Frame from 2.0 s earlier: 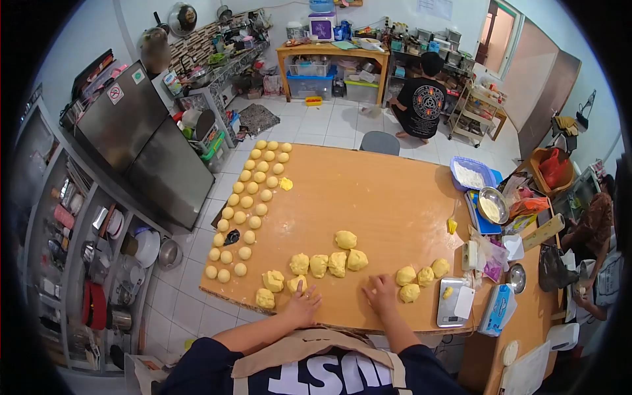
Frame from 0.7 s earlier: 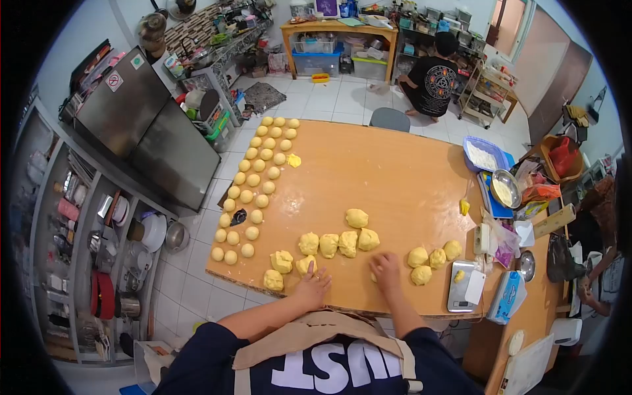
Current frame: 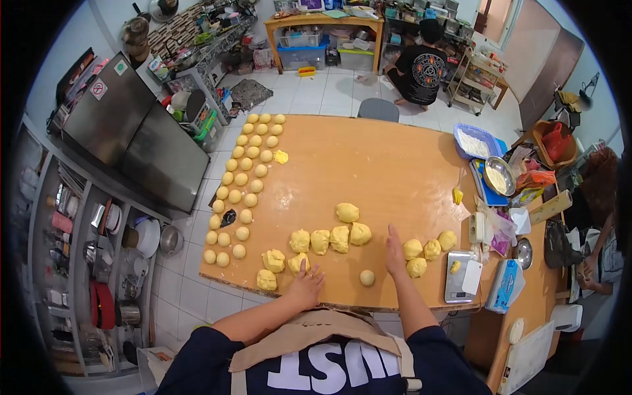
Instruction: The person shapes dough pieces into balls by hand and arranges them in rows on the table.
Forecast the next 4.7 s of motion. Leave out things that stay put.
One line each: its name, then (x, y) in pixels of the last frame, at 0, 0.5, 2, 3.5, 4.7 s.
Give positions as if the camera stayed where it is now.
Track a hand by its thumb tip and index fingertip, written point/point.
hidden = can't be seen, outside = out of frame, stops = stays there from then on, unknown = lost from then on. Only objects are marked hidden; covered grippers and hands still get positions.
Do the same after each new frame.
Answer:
right hand: (370, 251)/(377, 239) (353, 271)/(356, 264) (366, 272)/(371, 269) (353, 288)/(358, 285) (359, 296)/(367, 283)

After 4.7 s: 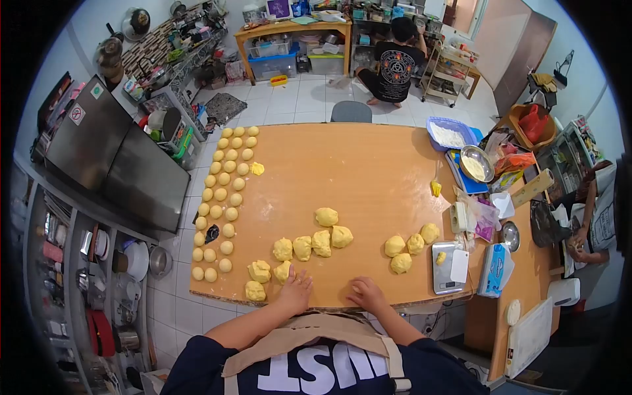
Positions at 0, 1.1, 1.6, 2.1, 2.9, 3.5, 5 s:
smooth yellow dough ball: (357, 289) (354, 279) (343, 286) (309, 290) (305, 297) (305, 305) (313, 287)
left hand: (306, 298)/(309, 283) (308, 304)/(311, 285) (319, 268)/(332, 274) (287, 261)/(330, 264) (285, 267)/(330, 267) (294, 271)/(331, 264) (307, 279)/(326, 254)
right hand: (348, 297)/(353, 284) (343, 287)/(352, 268) (341, 296)/(351, 276) (327, 295)/(323, 281) (329, 298)/(321, 288) (333, 305)/(320, 298) (344, 289)/(337, 284)

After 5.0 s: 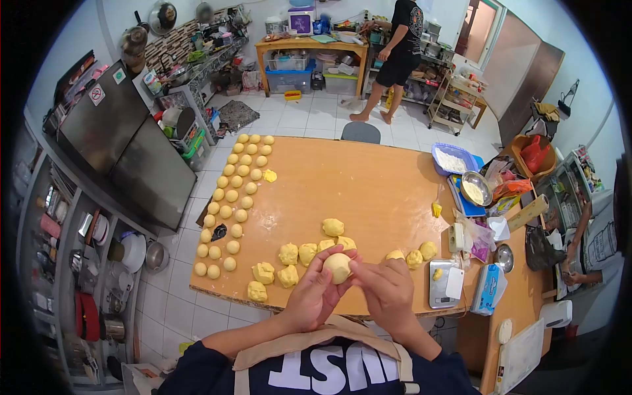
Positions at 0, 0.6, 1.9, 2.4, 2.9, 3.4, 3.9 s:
smooth yellow dough ball: (338, 268) (331, 269) (225, 282) stops
yellow dough piece: (257, 291) (257, 291) (257, 291) (257, 290) (243, 274) (352, 283) (354, 287)
left hand: (327, 267)/(343, 248) (326, 272)/(339, 250) (235, 287)/(221, 276) (265, 299)/(256, 287) (222, 262)/(240, 262) (303, 277)/(354, 281) (298, 262)/(356, 280)
right hand: (357, 280)/(353, 272) (348, 281)/(349, 274) (374, 288)/(377, 269) (366, 284)/(368, 265) (344, 290)/(343, 276) (336, 286)/(341, 274) (345, 275)/(348, 272)

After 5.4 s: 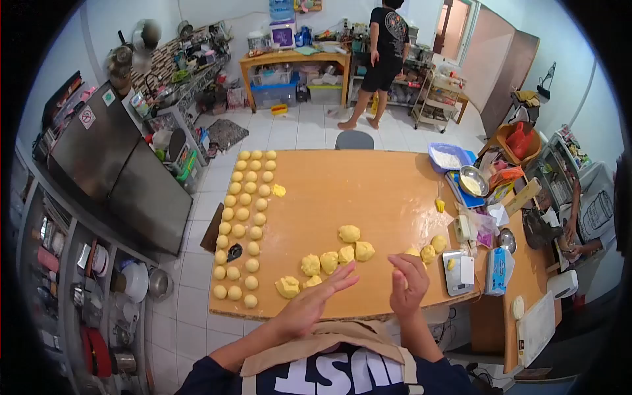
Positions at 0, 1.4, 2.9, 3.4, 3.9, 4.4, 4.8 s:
left hand: (334, 294)/(356, 275) (298, 308)/(304, 285) (296, 324)/(303, 304) stops
right hand: (395, 269)/(392, 258) (373, 300)/(375, 285) (381, 288)/(383, 281) (382, 277)/(386, 274) (379, 275)/(386, 268) (376, 273)/(382, 269) (376, 291)/(379, 285)

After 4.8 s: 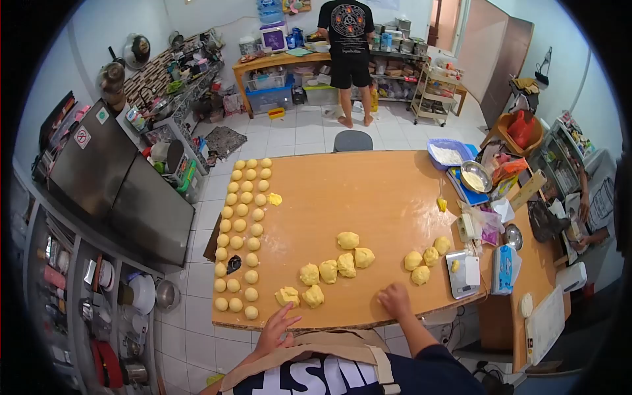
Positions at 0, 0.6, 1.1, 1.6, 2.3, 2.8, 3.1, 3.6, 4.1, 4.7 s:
yellow dough piece: (381, 299) (379, 282) hidden hidden (376, 297) (376, 297) (376, 297) (376, 297) hidden hidden
left hand: (290, 336)/(299, 318) (295, 334)/(306, 315) (298, 338)/(308, 319) (297, 341)/(307, 323) (312, 308)/(318, 288) (292, 215)/(274, 203) (298, 202)/(280, 194) (375, 286)/(378, 268) (274, 327)/(283, 311) (303, 334)/(303, 313)
right hand: (377, 299)/(380, 292) (371, 284)/(377, 277) (360, 286)/(364, 282) (356, 290)/(360, 281) (377, 272)/(387, 254) (374, 274)/(384, 255) unknown

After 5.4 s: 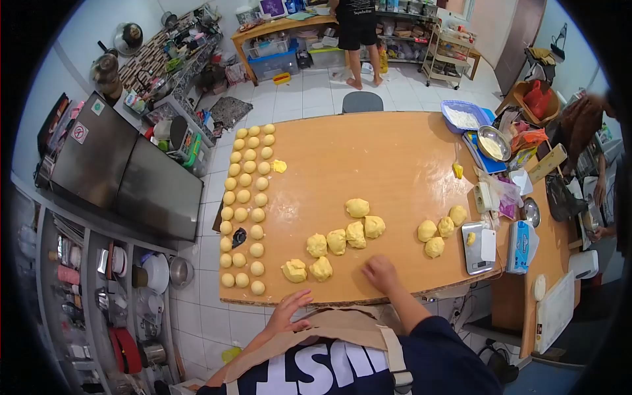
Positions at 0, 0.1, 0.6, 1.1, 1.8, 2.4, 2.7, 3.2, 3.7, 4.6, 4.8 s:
yellow dough piece: hidden hidden (391, 270) (390, 265) (391, 277) (385, 267) (391, 268) (379, 276) (311, 289) (312, 300) (315, 301)
left hand: (310, 323)/(310, 298) (308, 326)/(308, 300) (316, 328)/(319, 305) (302, 326)/(304, 304) (305, 322)/(305, 299) (326, 314)/(327, 291) (322, 315)/(324, 293) (328, 294)/(332, 278) (270, 265)/(323, 267) (286, 281)/(325, 280) (296, 289)/(324, 278)
right hand: (368, 269)/(371, 266) (378, 274)/(382, 270) (385, 270)/(391, 265) (381, 265)/(388, 259) (380, 282)/(388, 271) (375, 274)/(384, 258) (382, 277)/(390, 259) (373, 284)/(383, 264) (330, 304)/(326, 292) (329, 308)/(319, 303) (331, 306)/(325, 299)

